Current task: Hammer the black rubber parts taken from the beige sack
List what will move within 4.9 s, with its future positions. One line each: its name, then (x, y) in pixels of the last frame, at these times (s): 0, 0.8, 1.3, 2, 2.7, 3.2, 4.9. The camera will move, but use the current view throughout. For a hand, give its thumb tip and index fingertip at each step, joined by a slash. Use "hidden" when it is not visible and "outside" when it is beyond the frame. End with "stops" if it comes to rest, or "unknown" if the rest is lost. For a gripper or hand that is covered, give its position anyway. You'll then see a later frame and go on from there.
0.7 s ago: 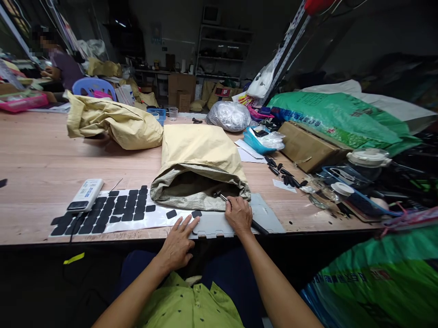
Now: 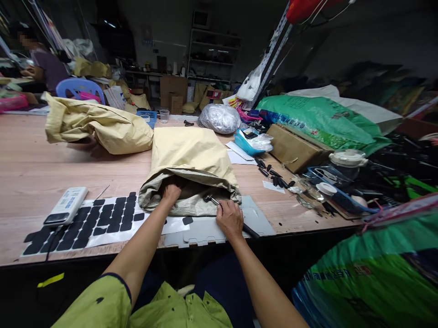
small hammer with black handle: (230, 213) (230, 214) (231, 214) (228, 225) (219, 231) (233, 215) (232, 213)
right hand: (220, 206)/(219, 203) (220, 206)/(219, 203) (219, 206)/(219, 203) (225, 217)/(220, 216) (216, 228)/(212, 222) (221, 205)/(219, 202) (218, 203)/(219, 200)

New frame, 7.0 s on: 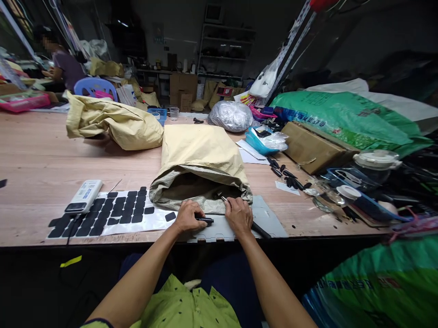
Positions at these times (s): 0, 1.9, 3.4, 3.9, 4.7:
small hammer with black handle: (240, 212) (240, 212) (219, 226) (224, 226) (239, 214)
black rubber part: hidden hidden (198, 211) (200, 212) (193, 262)
left hand: (206, 225)/(205, 219) (192, 170)/(193, 171) (200, 213)/(201, 212) (200, 214)/(200, 213) (191, 265)/(193, 258)
right hand: (227, 201)/(227, 199) (227, 202)/(228, 200) (216, 218)/(212, 216) (214, 213)/(211, 211) (225, 203)/(226, 201)

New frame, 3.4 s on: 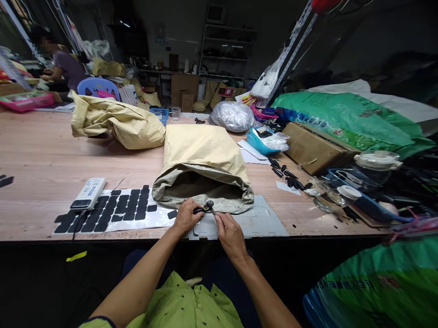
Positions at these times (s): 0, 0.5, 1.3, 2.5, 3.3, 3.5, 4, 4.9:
small hammer with black handle: (221, 224) (226, 225) (241, 214) stops
black rubber part: (200, 210) (202, 210) (195, 259) hidden hidden hidden hidden hidden
black rubber part: hidden hidden hidden hidden (222, 234) hidden hidden (206, 207)
left hand: (202, 212)/(204, 210) (202, 212)/(202, 211) (193, 262)/(195, 255) (196, 183)/(193, 185) (192, 290)/(191, 280) (216, 269)/(212, 276) unknown
right hand: (218, 216)/(214, 214) (216, 211)/(213, 210) (227, 202)/(228, 200) stops

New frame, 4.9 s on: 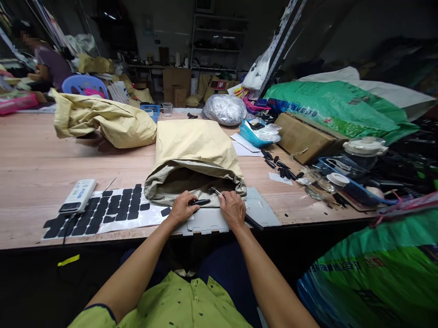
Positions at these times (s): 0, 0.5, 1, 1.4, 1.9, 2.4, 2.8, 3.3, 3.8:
small hammer with black handle: (234, 207) (221, 217) (217, 216) (222, 214) (216, 218) (232, 213) stops
black rubber part: (200, 202) (199, 203) (198, 204) (200, 204) (199, 203) (201, 203) (200, 203) (201, 202) (208, 230)
left hand: (197, 206)/(198, 202) (198, 206)/(199, 202) (198, 206)/(199, 204) (196, 207)/(197, 203) (197, 206)/(198, 204) (196, 207)/(197, 203) (196, 206)/(197, 202) (195, 200)/(196, 204) (200, 226)/(200, 234)
right hand: (221, 196)/(221, 195) (215, 208)/(211, 203) (213, 207)/(209, 201) (216, 206)/(214, 202) (210, 209)/(205, 203) (218, 200)/(217, 195) stops

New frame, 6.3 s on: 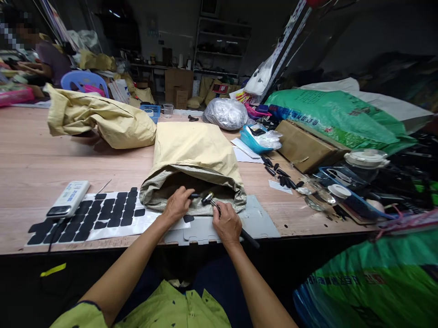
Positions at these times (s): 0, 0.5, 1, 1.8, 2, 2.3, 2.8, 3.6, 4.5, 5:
small hammer with black handle: (229, 220) (230, 221) (229, 226) (217, 237) (212, 238) (220, 230) (232, 222) (234, 222) (233, 222) (226, 224)
black rubber part: hidden (192, 213) (191, 218) (191, 218) (190, 219) (191, 219) (192, 226) hidden hidden hidden
black rubber part: (194, 196) (190, 206) (190, 206) (190, 206) (190, 206) (190, 206) (190, 206) (190, 206) (190, 210) (190, 211)
left hand: (189, 196)/(193, 191) (195, 214)/(197, 204) (190, 220)/(191, 217) (191, 222)/(191, 217) (191, 221)/(191, 218) (192, 222)/(192, 218) (193, 229)/(193, 225) unknown
right hand: (217, 208)/(216, 204) (216, 207)/(217, 204) (217, 211)/(214, 207) (210, 226)/(207, 220) (205, 229)/(202, 222) (212, 219)/(208, 213) (220, 208)/(220, 204) (220, 208)/(220, 205) (219, 208)/(219, 205) (224, 211)/(220, 205)

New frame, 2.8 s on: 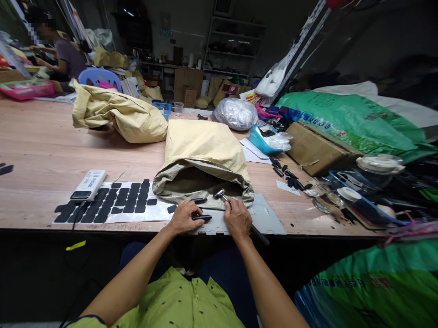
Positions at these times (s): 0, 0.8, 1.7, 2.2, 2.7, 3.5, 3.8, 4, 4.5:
small hammer with black handle: (240, 217) (242, 217) (241, 218) (234, 219) (222, 221) (208, 220) (228, 210) (235, 207) (238, 214)
black rubber part: (199, 201) (199, 201) (199, 203) (199, 204) (200, 204) (200, 203) (200, 204) (201, 204) (205, 238)
right hand: (228, 203)/(228, 200) (229, 204)/(228, 200) (227, 204)/(227, 201) (232, 206)/(229, 200) (215, 211)/(211, 208) (202, 212)/(199, 212) (220, 202)/(216, 198) (228, 199)/(226, 194) (229, 200)/(229, 194)

